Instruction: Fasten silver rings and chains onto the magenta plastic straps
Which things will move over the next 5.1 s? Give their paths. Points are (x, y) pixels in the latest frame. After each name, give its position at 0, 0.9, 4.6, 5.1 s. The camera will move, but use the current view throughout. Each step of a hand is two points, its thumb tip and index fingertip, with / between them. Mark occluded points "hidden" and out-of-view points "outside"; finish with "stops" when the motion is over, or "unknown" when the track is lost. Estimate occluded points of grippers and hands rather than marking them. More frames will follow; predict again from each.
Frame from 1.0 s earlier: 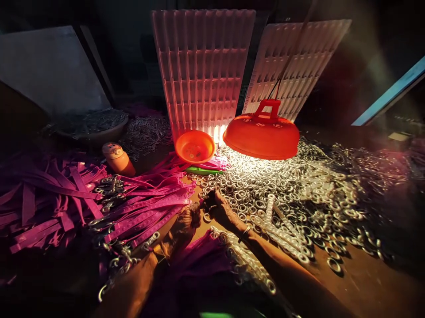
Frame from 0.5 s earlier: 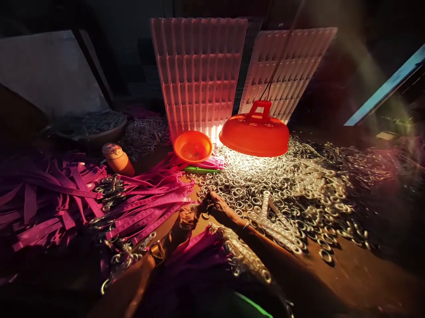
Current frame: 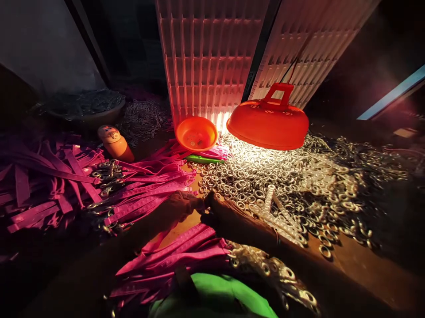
magenta plastic strap with silver fitting: (193, 200) (203, 258) hidden hidden
left hand: (205, 201)/(200, 211) (217, 271)/(203, 281) unknown

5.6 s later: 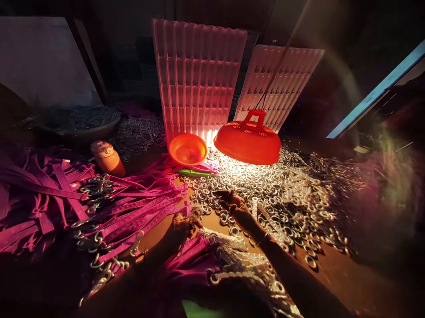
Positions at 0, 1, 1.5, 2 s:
silver ring: (218, 193) (199, 212) (199, 216) (191, 205)
left hand: (198, 217)/(200, 221) (192, 220)/(192, 224) (196, 219)/(192, 224) (188, 214)/(191, 219)
right hand: (221, 202)/(216, 195) (199, 213)/(202, 214) (202, 220)/(198, 220) (196, 200)/(196, 201)

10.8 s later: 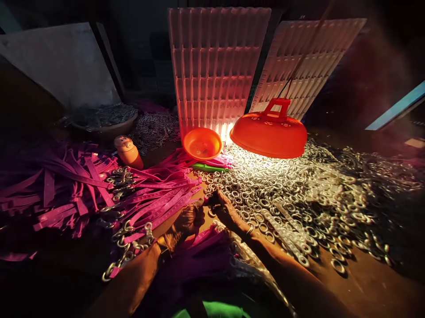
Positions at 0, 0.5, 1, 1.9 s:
magenta plastic strap with silver fitting: (198, 208) (198, 208) (199, 206) (211, 254)
right hand: (214, 205)/(212, 200) (212, 206)/(212, 201) (210, 196)/(211, 199) (220, 271)/(216, 262)

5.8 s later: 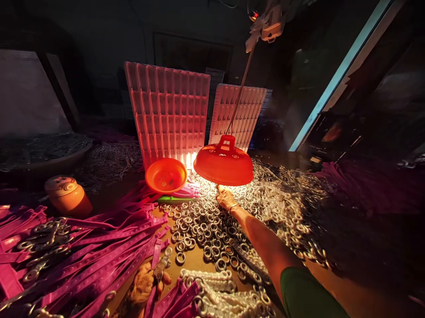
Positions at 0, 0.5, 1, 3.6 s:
silver ring: hidden (213, 188) (207, 220) (173, 247)
right hand: (220, 193)/(214, 191) (215, 192)/(212, 193) (204, 224)/(206, 228) (174, 248)/(176, 249)

